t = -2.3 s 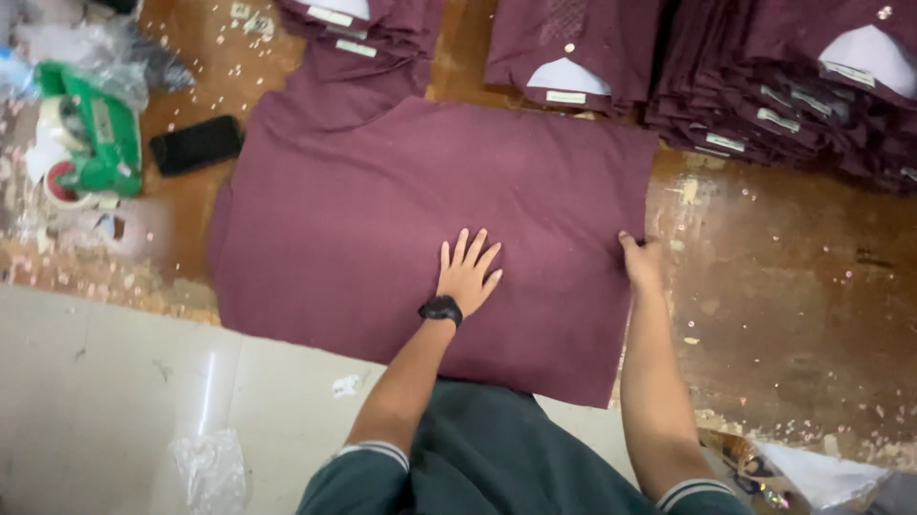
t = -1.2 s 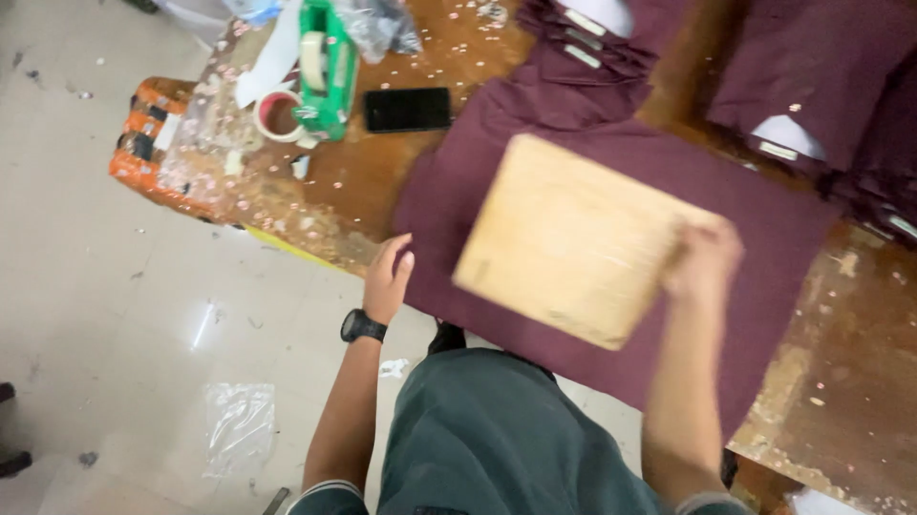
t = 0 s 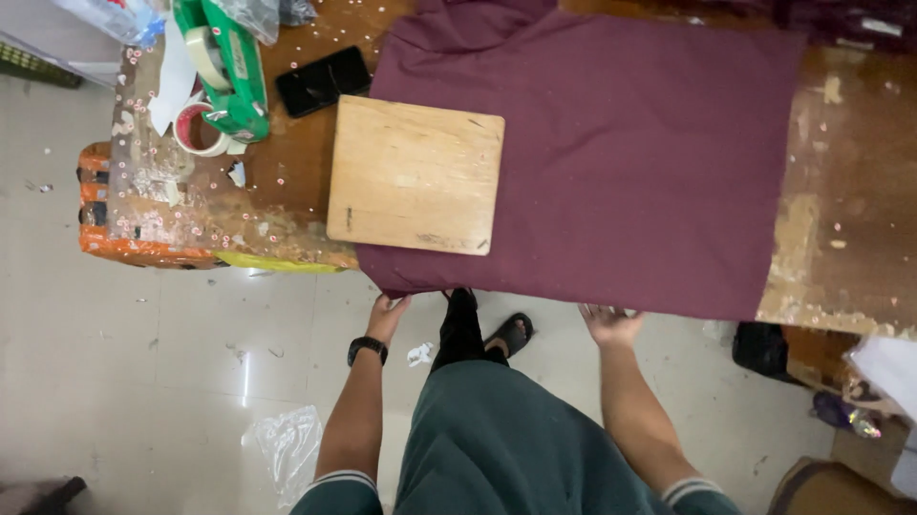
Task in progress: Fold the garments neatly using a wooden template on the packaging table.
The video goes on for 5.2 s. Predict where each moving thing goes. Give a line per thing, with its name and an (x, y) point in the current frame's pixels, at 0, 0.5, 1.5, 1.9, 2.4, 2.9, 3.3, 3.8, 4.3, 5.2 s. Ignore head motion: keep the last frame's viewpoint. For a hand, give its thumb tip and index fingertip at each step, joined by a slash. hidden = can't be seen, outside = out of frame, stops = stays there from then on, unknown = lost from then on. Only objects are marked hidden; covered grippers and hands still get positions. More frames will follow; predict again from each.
maroon shirt: (573, 164) (589, 191) (590, 145) (587, 143) (577, 169) (566, 176) (567, 181) (566, 196) (523, 187) (503, 187)
left hand: (408, 298)/(399, 284) (393, 276)/(363, 250) (499, 168)/(496, 161) (452, 3)/outside (410, 161)/(404, 158) (466, 144)/(457, 119) (511, 199)/(511, 178) (562, 201)/(553, 174) (743, 275)/(763, 230) (629, 259)/(592, 247)
right hand: (651, 310)/(624, 301) (754, 328)/(759, 316) (733, 205)/(753, 201) (743, 56)/(753, 33) (762, 187)/(767, 174) (570, 185)/(574, 153) (539, 218)/(539, 193) (757, 209)/(768, 199) (773, 156)/(783, 143) (658, 204)/(643, 199)

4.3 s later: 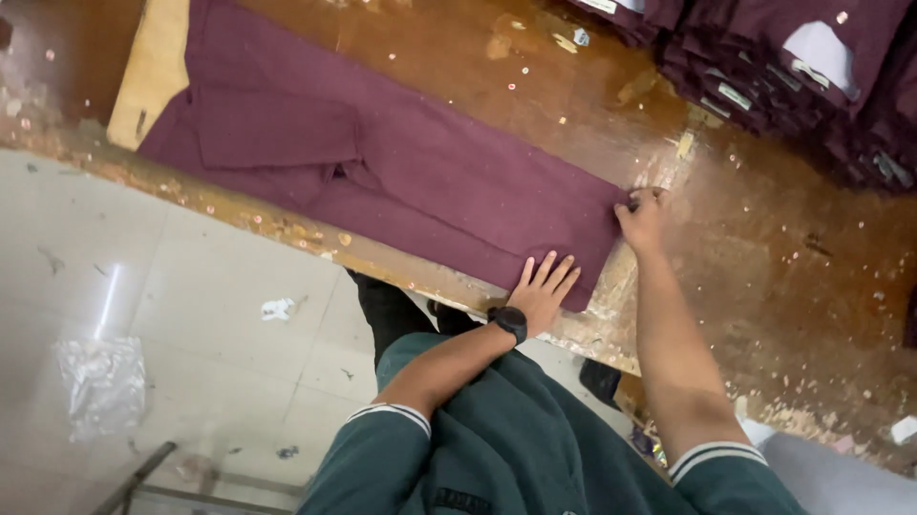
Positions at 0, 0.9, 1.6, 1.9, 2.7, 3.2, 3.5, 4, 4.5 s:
maroon shirt: (387, 164) (331, 155) (213, 119) (222, 109) (250, 140) (273, 123) (272, 119) (272, 123) (323, 187)
square wooden folding board: (150, 69) (150, 69) (150, 69) (160, 58) (359, 217) (352, 209) (438, 241) (517, 113) (556, 112)
left hand: (555, 309)/(578, 271) (427, 265)/(396, 242) (140, 155)/(158, 152) (124, 135)/(135, 150) (238, 241)/(235, 221) (222, 157)/(211, 140) (208, 131)/(193, 113) (239, 191)/(218, 197) (276, 208)/(265, 183)
right hand: (620, 203)/(632, 193) (486, 217)/(473, 208) (141, 37)/(130, 24) (225, 45)/(246, 4) (406, 213)/(404, 215) (377, 207)/(382, 210) (511, 271)/(513, 271) (413, 91)/(426, 81) (373, 188)/(374, 174)

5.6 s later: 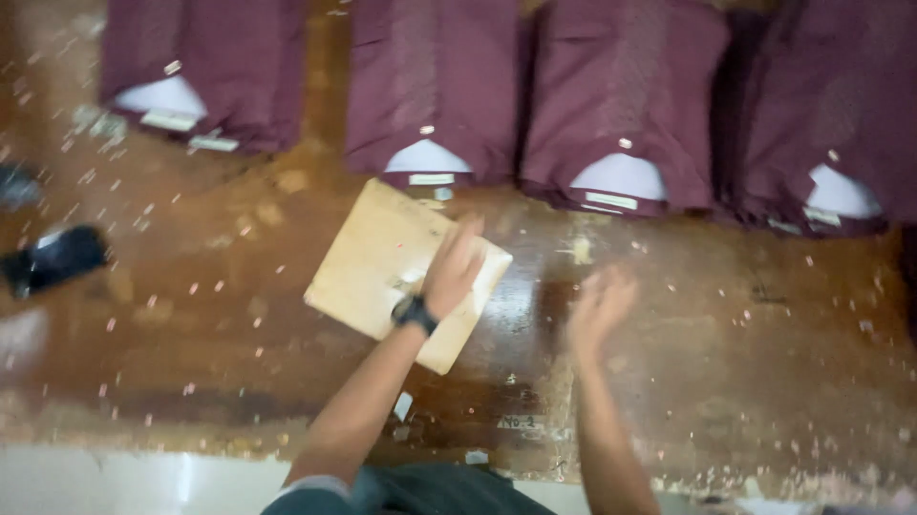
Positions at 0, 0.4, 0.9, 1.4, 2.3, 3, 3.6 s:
navy blue shirt: hidden hidden outside outside outside (540, 507) (301, 315)
left hand: (477, 253)/(474, 223) (301, 496)/(285, 481) outside outside outside outside/(299, 514) (94, 390)/(80, 368)
right hand: (588, 280)/(603, 267) (356, 456)/(344, 448) outside outside outside (671, 418)/(670, 408) (283, 290)/(290, 264)

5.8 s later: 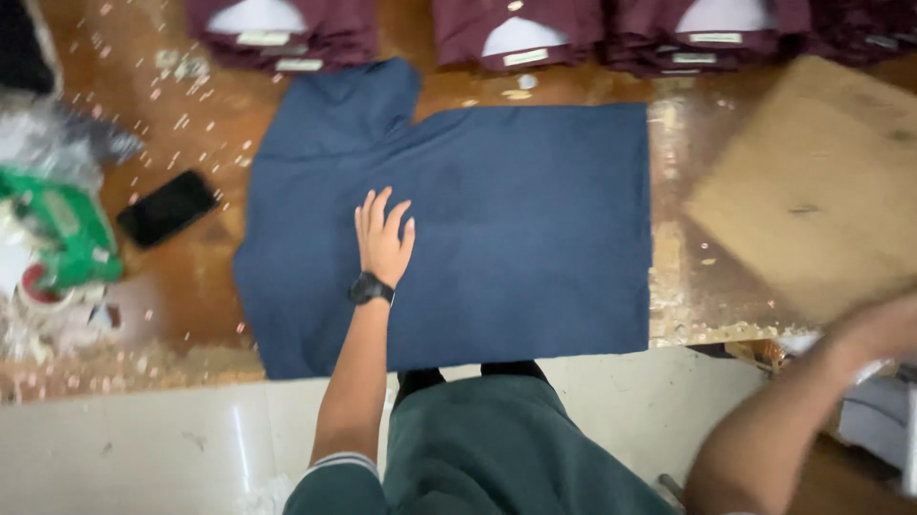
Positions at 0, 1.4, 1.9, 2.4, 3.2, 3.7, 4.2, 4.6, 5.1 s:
navy blue shirt: (451, 236) (456, 235) (454, 277) (470, 232) (464, 204) (480, 216) (466, 258) (450, 268) (464, 261)
left hand: (411, 224)/(408, 208) (306, 379)/(295, 359) (305, 450)/(301, 441) (297, 271)/(277, 259) (379, 260)/(374, 258) (320, 130)/(281, 125) (302, 307)/(292, 294) (377, 279)/(374, 252) (499, 283)/(509, 258)

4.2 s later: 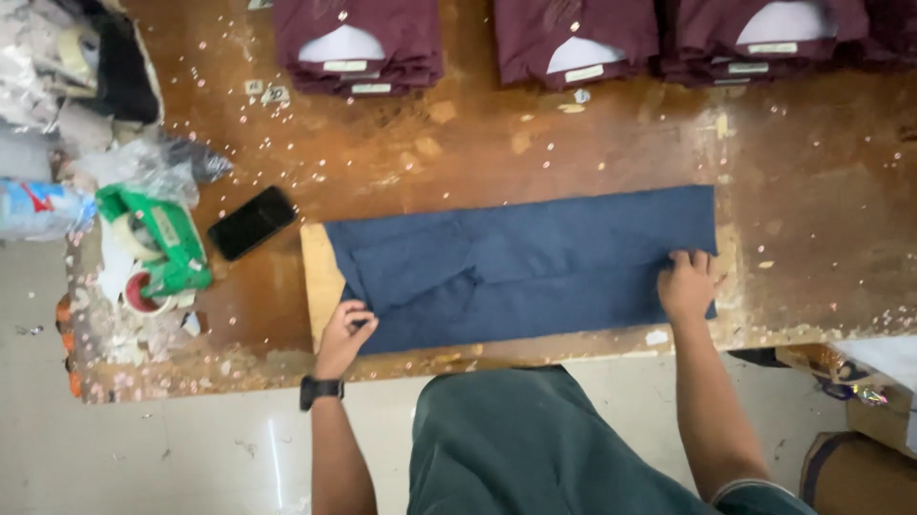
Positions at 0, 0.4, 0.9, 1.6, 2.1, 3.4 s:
navy blue shirt: (523, 269) (510, 280) (521, 273) (514, 280) (484, 279) (417, 312)
left hand: (373, 318)/(361, 306) (444, 290)/(439, 265) (556, 292)/(566, 268) (703, 339)/(695, 294) (616, 308)/(607, 310) (384, 352)/(392, 351)
right hand: (661, 274)/(667, 258) (472, 302)/(465, 273) (667, 271)/(664, 245) (685, 237)/(687, 215) (621, 216)/(618, 202) (361, 272)/(349, 265)

